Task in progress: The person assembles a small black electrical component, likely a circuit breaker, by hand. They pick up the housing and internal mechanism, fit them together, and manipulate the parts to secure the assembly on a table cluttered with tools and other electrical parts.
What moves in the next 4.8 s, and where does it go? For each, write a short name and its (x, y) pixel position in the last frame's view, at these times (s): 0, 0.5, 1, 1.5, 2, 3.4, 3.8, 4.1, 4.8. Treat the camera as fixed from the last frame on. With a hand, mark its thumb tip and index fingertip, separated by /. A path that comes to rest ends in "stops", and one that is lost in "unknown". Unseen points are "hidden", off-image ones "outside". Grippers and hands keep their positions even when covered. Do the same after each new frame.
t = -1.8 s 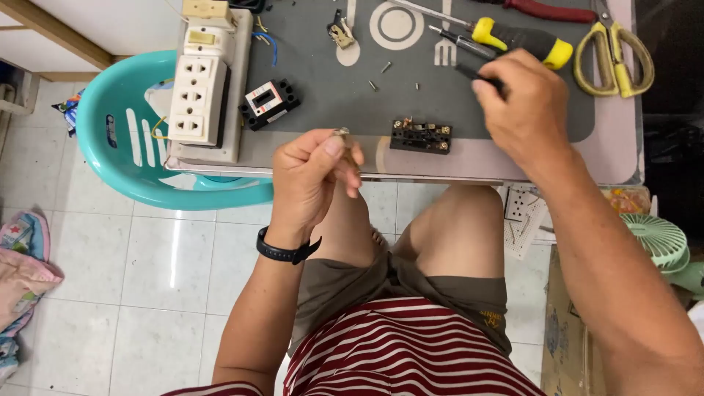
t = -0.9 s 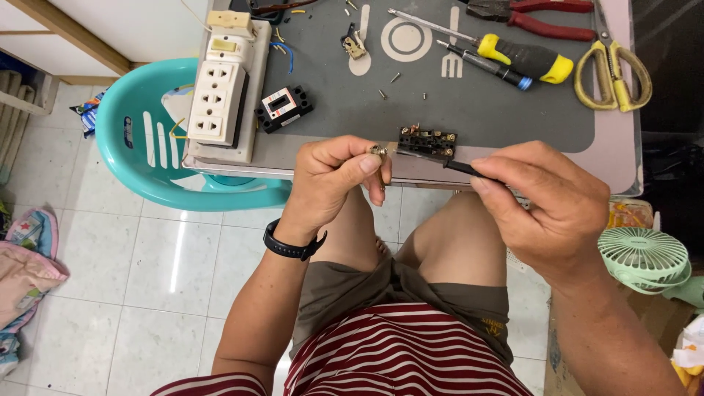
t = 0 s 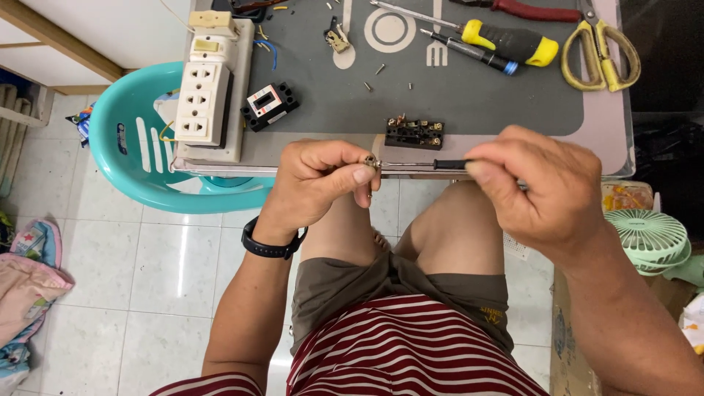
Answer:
small black screwdriver: (439, 165) (415, 139) (428, 123) (424, 114) (459, 83) stops
metal contact strip with screw terminal: (372, 163) (356, 139) (361, 132) (361, 125) hidden (335, 89) stops
black breaker cover with white label: (269, 105) (269, 105) (269, 105) (269, 105) (260, 104) (416, 121) (416, 124) (413, 129) (414, 130)
left hand: (370, 171)/(373, 178) (357, 147)/(361, 156) (362, 140)/(367, 144) (360, 130)/(360, 141) (330, 78)/(315, 99) (410, 135)/(428, 98) (408, 137)/(427, 102) (406, 147)/(422, 108) (398, 149)/(414, 103)
right hand: (475, 159)/(473, 155) (455, 128)/(472, 155) (457, 113)/(450, 135) (439, 101)/(445, 135) (465, 86)/(468, 78) (441, 142)/(446, 120) (439, 144)/(449, 124) (438, 142)/(445, 120) (433, 145)/(438, 110)

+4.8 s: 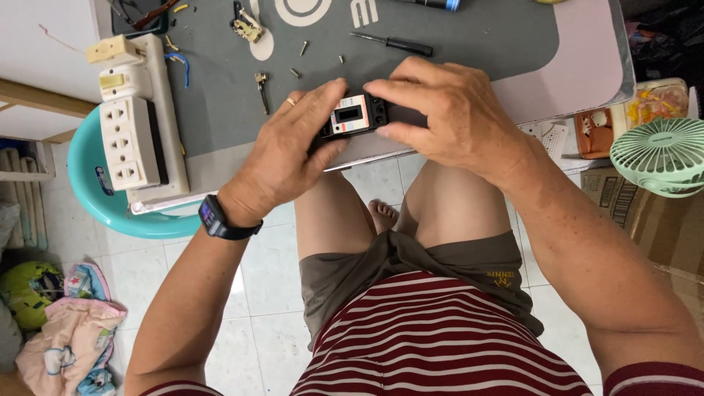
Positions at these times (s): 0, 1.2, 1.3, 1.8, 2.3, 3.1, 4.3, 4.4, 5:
black breaker cover with white label: (352, 114) (346, 111) (344, 106) (343, 110) (353, 118) (372, 121) (372, 88) (368, 85) (351, 38)
black breaker base with metal contacts: hidden (362, 130) (361, 128) (363, 127) hidden hidden (398, 99) (389, 90) (392, 80)
left hand: (343, 139)/(339, 86) (334, 142)/(324, 98) (334, 141)/(322, 94) (336, 142)/(326, 105) (342, 136)/(334, 125) (366, 132)/(373, 113) (374, 106)/(357, 25) (381, 92)/(357, 37) (357, 45)/outside
right hand: (380, 124)/(372, 84) (392, 127)/(369, 77) (395, 125)/(371, 75) (394, 128)/(372, 64) (389, 127)/(370, 65) (402, 134)/(402, 105) (410, 113)/(384, 67) (405, 101)/(388, 62) (423, 83)/(384, 61)

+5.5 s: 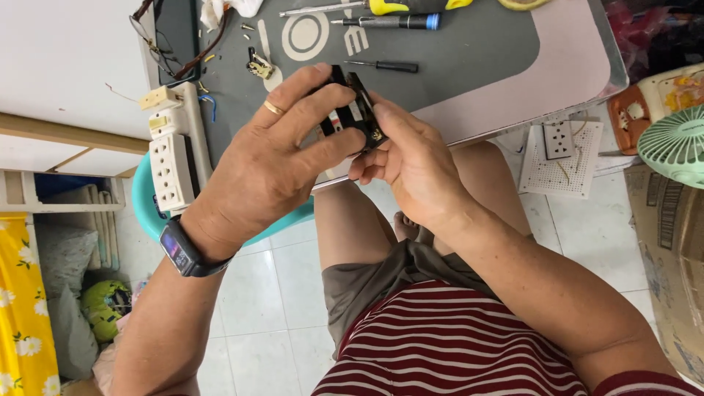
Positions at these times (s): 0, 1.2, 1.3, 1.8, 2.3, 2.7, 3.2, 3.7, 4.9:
black breaker cover with white label: (342, 110) (353, 100) (351, 102) (344, 124) (358, 131) (363, 140) (353, 131) (362, 154) (348, 164)
black breaker base with metal contacts: (366, 111) (366, 114) (363, 117) (352, 145) (361, 155) (365, 163) (357, 152) (368, 179) (354, 187)
left hand: (327, 134)/(354, 134) (340, 138)/(333, 75) (350, 160)/(342, 75) (340, 160)/(333, 100) (347, 167)/(327, 120) (347, 174)/(333, 135) (362, 169)/(351, 105) (353, 193)/(357, 122) (351, 194)/(331, 145)
right hand: (382, 108)/(351, 93) (354, 135)/(356, 130) (351, 137)/(352, 127) (366, 138)/(366, 91) (364, 150)/(419, 131) (377, 153)/(434, 139) (352, 157)/(402, 123) (355, 175)/(420, 158) (359, 180)/(397, 148)

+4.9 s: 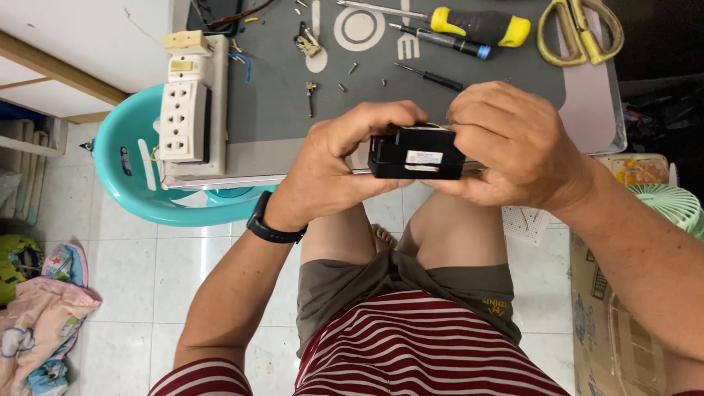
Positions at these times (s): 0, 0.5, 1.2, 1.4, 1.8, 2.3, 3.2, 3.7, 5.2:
black breaker cover with white label: (416, 146) (406, 160) (392, 150) (390, 136) (399, 118) (402, 116) (403, 123) (395, 123) (359, 103)
black breaker base with metal contacts: (416, 169) (404, 183) (393, 164) (390, 151) (400, 134) (404, 132) (405, 137) (396, 137) (362, 122)
left hand: (415, 175)/(414, 124) (408, 166)/(425, 129) (417, 170)/(413, 128) (408, 157)/(413, 113) (394, 142)/(386, 95) (399, 142)/(392, 89) (401, 145)/(391, 109) (401, 150)/(385, 107) (360, 123)/(353, 66)
right hand: (417, 165)/(461, 144) (402, 146)/(405, 98) (375, 144)/(379, 124) (375, 146)/(390, 115) (411, 114)/(407, 99) (422, 121)/(407, 93) (407, 139)/(405, 105) (404, 130)/(404, 104) (358, 110)/(362, 85)

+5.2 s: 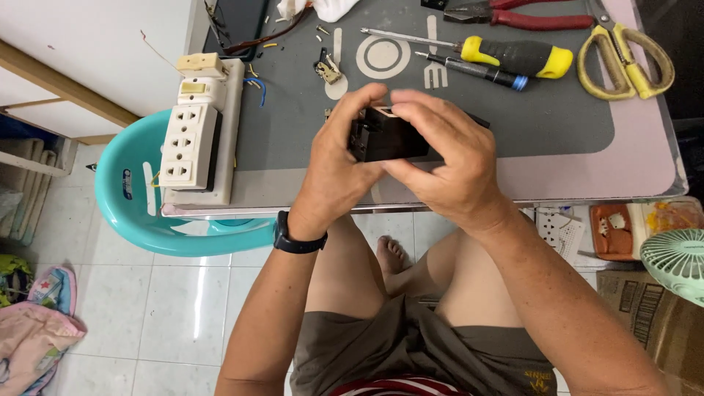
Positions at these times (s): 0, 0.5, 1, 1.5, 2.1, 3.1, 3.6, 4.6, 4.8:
black breaker cover with white label: (387, 132) (418, 148) (411, 142) (413, 138) (420, 157) (410, 136) (411, 130) (279, 117) (269, 117)
black breaker base with metal contacts: (391, 153) (423, 166) (414, 161) (417, 157) (413, 179) (435, 156) (422, 156) stops
left hand: (386, 154)/(383, 90) (413, 168)/(409, 126) (403, 160)/(398, 118) (413, 167)/(407, 124) (420, 181)/(410, 130) (416, 170)/(406, 129) (404, 149)/(409, 117) (284, 130)/(272, 107) (271, 129)/(256, 106)
right hand: (387, 139)/(394, 111) (400, 157)/(422, 130) (404, 159)/(422, 112) (416, 164)/(425, 121) (406, 176)/(411, 140) (418, 163)/(426, 134) (426, 172)/(430, 140) (451, 170)/(443, 138) (448, 170)/(447, 138)

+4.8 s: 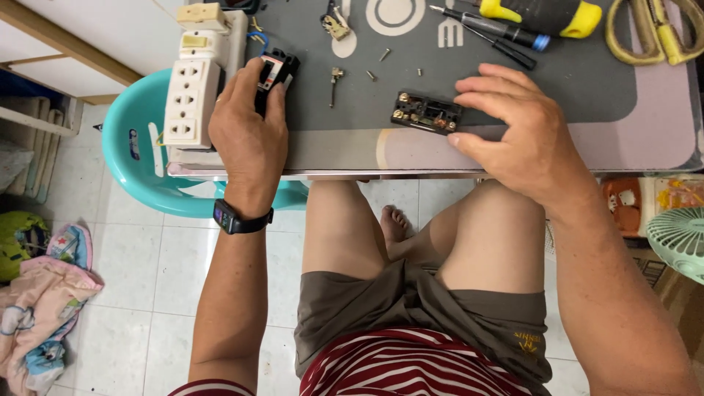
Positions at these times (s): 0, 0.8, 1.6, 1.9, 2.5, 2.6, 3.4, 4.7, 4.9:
metal contact strip with screw terminal: (334, 85) (334, 85) (404, 77) (477, 78) (463, 99) (460, 101) (444, 116) stops
black breaker base with metal contacts: (427, 113) (433, 114) (446, 73) (446, 73) (437, 106) (436, 108) stops
left hand: (276, 86)/(260, 61) (283, 82)/(280, 70) (390, 85)/(401, 55) (457, 72)/(476, 45) (415, 132)/(415, 91) (414, 132)/(416, 91) (421, 132)/(418, 98) stops
right hand: (457, 135)/(458, 100) (469, 133)/(457, 93) (502, 96)/(509, 62) (483, 74)/(494, 60) (481, 101)/(486, 85) (479, 104)/(484, 87) (467, 113)/(468, 105) (471, 101)/(479, 117) (471, 109)/(494, 128)

